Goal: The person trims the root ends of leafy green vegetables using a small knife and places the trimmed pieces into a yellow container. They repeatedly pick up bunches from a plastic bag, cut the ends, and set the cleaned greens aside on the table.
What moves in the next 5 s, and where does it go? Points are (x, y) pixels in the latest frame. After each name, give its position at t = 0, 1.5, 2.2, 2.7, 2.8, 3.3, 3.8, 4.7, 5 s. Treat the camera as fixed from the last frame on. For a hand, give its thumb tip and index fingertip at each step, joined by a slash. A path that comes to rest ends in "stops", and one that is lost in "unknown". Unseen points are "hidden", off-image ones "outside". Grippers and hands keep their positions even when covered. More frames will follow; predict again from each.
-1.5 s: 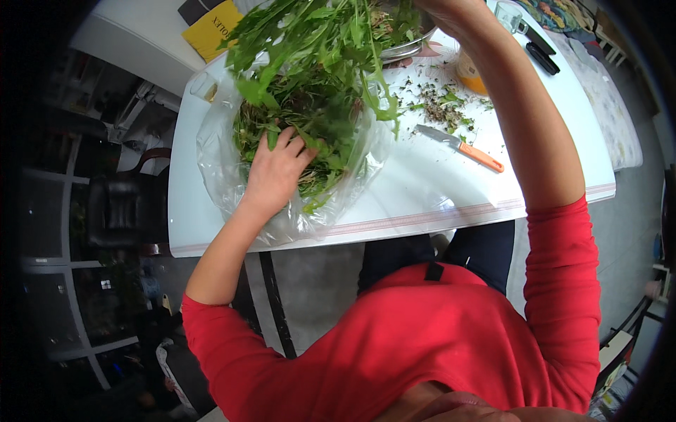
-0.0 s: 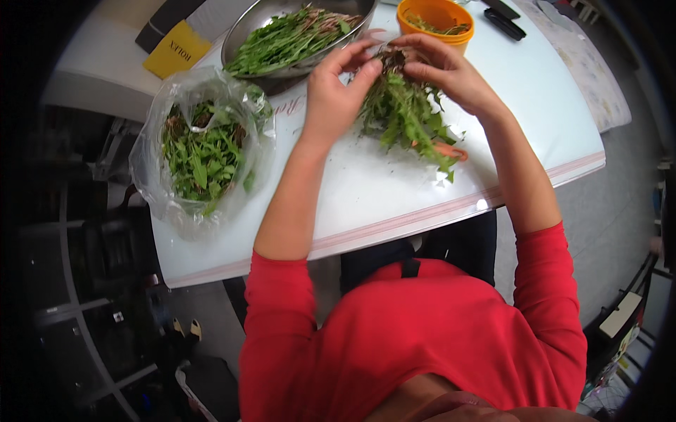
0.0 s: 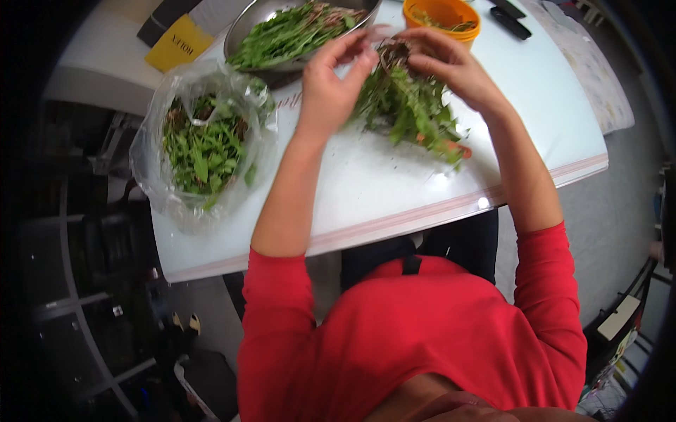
bunch of leafy greens with roots: (407, 100) (392, 83) (392, 83) (412, 83) (403, 72) (401, 72) (402, 85) (396, 83) (385, 97)
left hand: (370, 54)/(366, 34) (228, 38)/(253, 23) (347, 46)/(360, 40) (390, 92)/(407, 70) (399, 104)/(419, 81) (398, 104)/(409, 87) (373, 75)/(378, 65) (354, 58)/(360, 43) (354, 56)/(364, 42)
right hand: (409, 60)/(395, 37) (325, 272)/(292, 244) (429, 94)/(425, 83) (425, 52)/(424, 43) (429, 55)/(430, 51) (426, 60)/(424, 50) (426, 61)/(425, 54) (412, 34)/(406, 24) (391, 55)/(381, 46)

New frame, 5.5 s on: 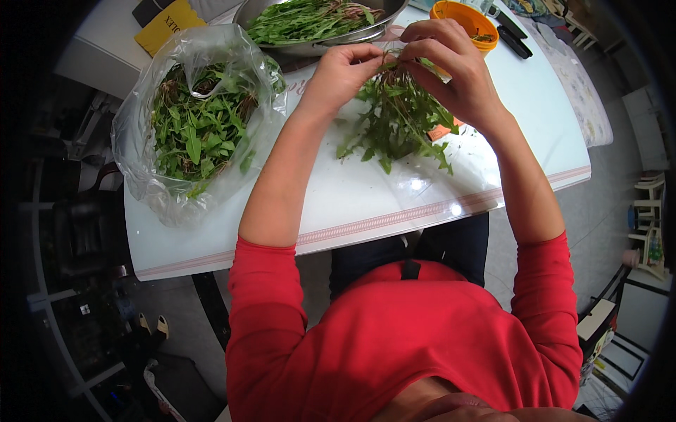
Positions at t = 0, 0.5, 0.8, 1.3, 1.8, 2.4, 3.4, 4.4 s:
bunch of leafy greens with roots: (401, 114) (365, 55) (325, 50) (325, 93) (319, 92) stops
single leafy green plant with root: hidden hidden (431, 67) (405, 89) (412, 94) (377, 87) (370, 93) (360, 90)
thin leafy green sprig: hidden hidden hidden hidden hidden (414, 61) (403, 62) (508, 80)
left hand: (386, 62)/(393, 58) (316, 23)/(321, 18) (238, 33)/(241, 27) (303, 55)/(292, 44) (406, 68)/(396, 62) (377, 43)/(384, 44) (359, 41)/(365, 42) (356, 38)/(363, 39)
right hand: (410, 65)/(407, 53) (454, 57)/(458, 49) (448, 59)/(450, 52) (436, 54)/(435, 51) (422, 55)/(418, 48) (429, 65)/(426, 48) (406, 57)/(412, 32) (534, 48)/(530, 37)

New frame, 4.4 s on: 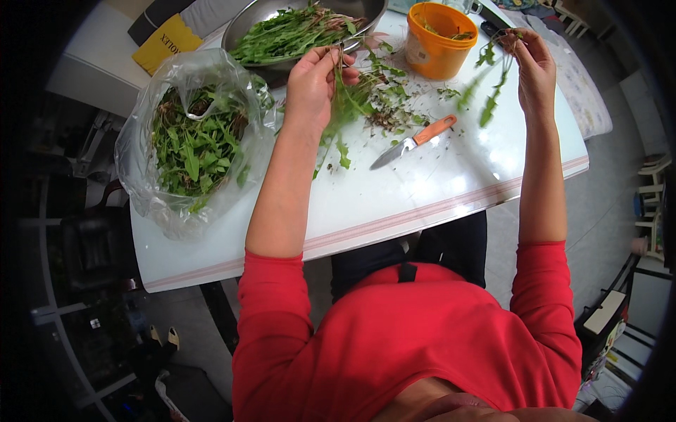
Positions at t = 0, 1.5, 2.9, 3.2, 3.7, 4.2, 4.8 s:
single leafy green plant with root: (343, 101) (397, 108) (390, 113) (391, 113) (395, 118) (395, 120) (403, 121)
left hand: (335, 51)/(342, 51) (388, 71)/(396, 65) (383, 68)/(392, 61) (382, 67)/(391, 61) (387, 69)/(392, 65) (391, 73)/(395, 67) (401, 85)/(402, 79)
right hand: (514, 39)/(510, 29) (412, 64)/(408, 52) (447, 12)/(446, 6) (447, 25)/(445, 21) (400, 81)/(411, 81) (396, 86)/(406, 87) (426, 96)/(437, 99)

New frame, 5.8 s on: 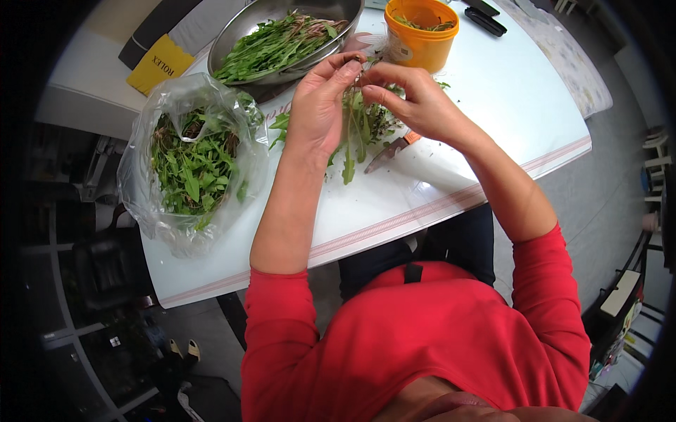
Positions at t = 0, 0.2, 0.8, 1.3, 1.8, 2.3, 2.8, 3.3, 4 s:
small knife with orange handle: (402, 142) (402, 142) (405, 135) (434, 57) (386, 86) (395, 82) (394, 90) (400, 82) (419, 72)
single leafy green plant with root: (355, 121) (356, 118) (349, 122) (357, 127) (381, 128) (386, 131) (388, 132) (387, 132) (399, 137)
left hand: (349, 64)/(358, 54) (339, 59)/(348, 51) (346, 64)/(358, 57) (361, 72)/(373, 69) (375, 86)/(386, 75) (380, 92)/(392, 82) (381, 92)/(393, 82) (379, 90)/(391, 83) (391, 97)/(398, 89)
right hand: (361, 93)/(361, 86) (379, 109)/(384, 100) (423, 133)/(427, 127) (439, 73)/(431, 65) (395, 100)/(391, 89) (405, 96)/(400, 86) (401, 104)/(396, 91) (410, 95)/(401, 87) (402, 95)/(398, 92)

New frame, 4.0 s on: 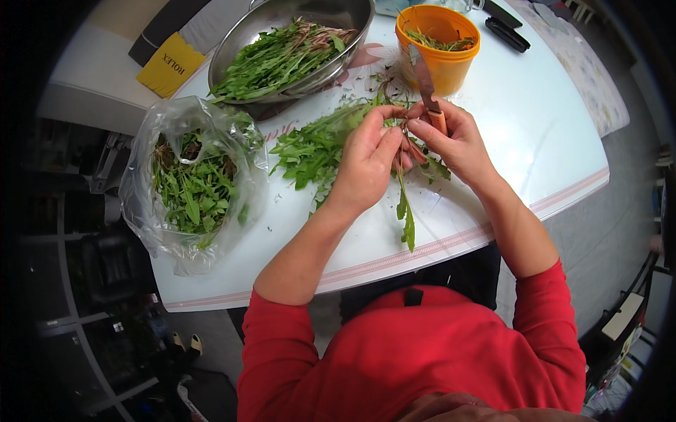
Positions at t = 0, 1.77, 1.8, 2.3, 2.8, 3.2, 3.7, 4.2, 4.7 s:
small knife with orange handle: (431, 100) (453, 93) (451, 90) (405, 124) (402, 125) (401, 124) (406, 114) (402, 127) (401, 124)
single leafy green plant with root: (406, 171) (415, 166) (414, 165) (400, 170) (401, 167) (396, 172) (388, 175) stops
left hand: (398, 126)/(407, 115) (393, 120)/(398, 118) (393, 120)/(398, 118) (388, 124)/(394, 112) (387, 123)/(392, 117) (387, 123)/(393, 112) (386, 124)/(394, 115) (388, 125)/(391, 110) (387, 129)/(388, 114)
right hand: (411, 123)/(407, 119) (439, 101)/(447, 98) (438, 101)/(445, 96) (417, 134)/(413, 115) (413, 135)/(411, 116) (413, 136)/(412, 115) (417, 126)/(417, 110) (413, 138)/(409, 117) (414, 135)/(413, 115)

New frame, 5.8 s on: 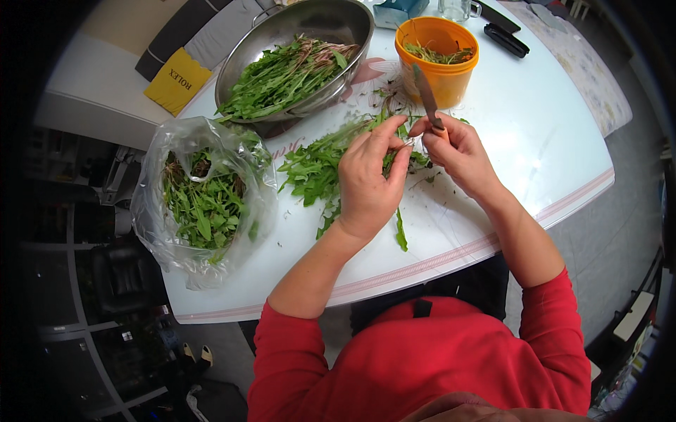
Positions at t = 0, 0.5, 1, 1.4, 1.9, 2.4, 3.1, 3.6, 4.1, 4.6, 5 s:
small knife with orange handle: (431, 107) (436, 111) (434, 110) (407, 135) (403, 137) (423, 110) (405, 138) (405, 139) (418, 120) (406, 135) (411, 129)
single leafy green plant with root: (401, 190) (402, 193) (392, 191) (388, 195) (388, 196) (387, 202) (396, 160) (399, 160) (398, 155) (397, 154) (395, 143)
left hand: (404, 150)/(401, 118) (407, 150)/(402, 120) (398, 138)/(409, 132) (392, 136)/(403, 122) (392, 138)/(404, 125) (394, 139)/(401, 127) (389, 141)/(395, 127) stops
right hand: (419, 136)/(412, 134) (416, 139)/(413, 142) (430, 131)/(422, 124) (418, 146)/(412, 126) (416, 147)/(412, 128) (431, 128)/(429, 115) (417, 147)/(413, 128) (416, 148)/(412, 128) (428, 134)/(422, 120) (419, 145)/(411, 128) (422, 142)/(415, 126)

